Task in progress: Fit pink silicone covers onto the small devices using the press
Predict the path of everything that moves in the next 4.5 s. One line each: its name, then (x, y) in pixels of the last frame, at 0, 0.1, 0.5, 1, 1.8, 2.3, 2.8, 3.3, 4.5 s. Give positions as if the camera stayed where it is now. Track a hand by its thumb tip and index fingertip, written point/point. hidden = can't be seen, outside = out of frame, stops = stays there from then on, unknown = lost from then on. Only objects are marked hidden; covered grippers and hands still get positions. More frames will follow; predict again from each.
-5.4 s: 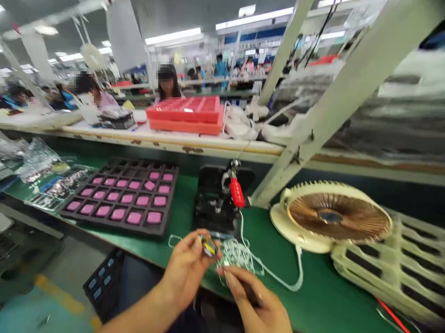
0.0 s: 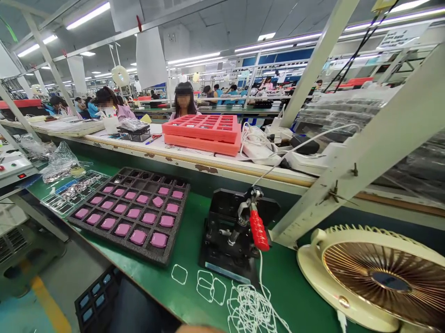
small pink device: hidden outside (213, 328) (216, 326) (214, 311) (211, 308) (211, 315) outside (215, 260)

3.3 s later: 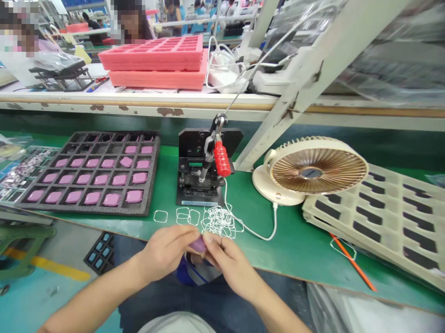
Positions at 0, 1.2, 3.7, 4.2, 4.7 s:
small pink device: (198, 244) (189, 197) hidden hidden hidden
small pink device: hidden (200, 190) (113, 150) stops
left hand: (187, 239)/(202, 230) (187, 201)/(191, 191) (80, 150)/(76, 145) unknown
right hand: (209, 230)/(212, 250) (205, 188)/(200, 185) unknown

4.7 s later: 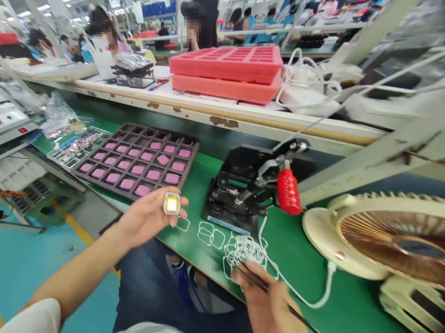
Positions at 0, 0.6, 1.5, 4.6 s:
small pink device: (172, 203) (211, 256) (214, 258) (228, 241)
black tweezers: hidden (250, 320) outside hidden
left hand: (166, 191)/(178, 189) (220, 262)/(226, 245) (223, 268)/(227, 246) (225, 242)/(228, 231)

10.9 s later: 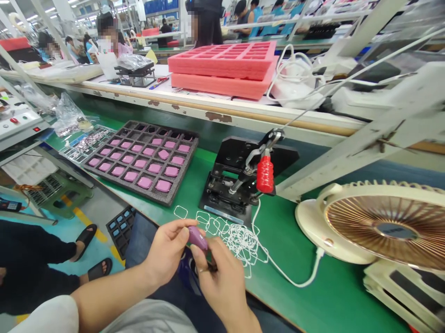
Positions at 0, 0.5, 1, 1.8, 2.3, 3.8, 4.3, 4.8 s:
small pink device: hidden hidden hidden hidden (230, 198) (147, 136) (141, 140) (116, 138)
small pink device: (197, 239) (201, 251) (208, 247) (210, 221) (220, 216) hidden hidden hidden
black tweezers: (211, 262) (217, 282) (237, 260) hidden hidden hidden hidden (366, 90)
red-handled press lever: (265, 174) (265, 174) (265, 174) (266, 174) (305, 91) (305, 91) (305, 91) (306, 98)
left hand: (190, 229)/(196, 223) (200, 249)/(209, 245) (204, 249)/(216, 235) (213, 223)/(217, 220) (218, 218)/(223, 217) (234, 213)/(241, 192) unknown
right hand: (197, 249)/(198, 247) (204, 259)/(199, 254) (216, 242)/(213, 261) (256, 203)/(271, 178) (311, 171)/(299, 165) (142, 141)/(147, 137) (141, 141)/(147, 137) (319, 57)/(314, 73)

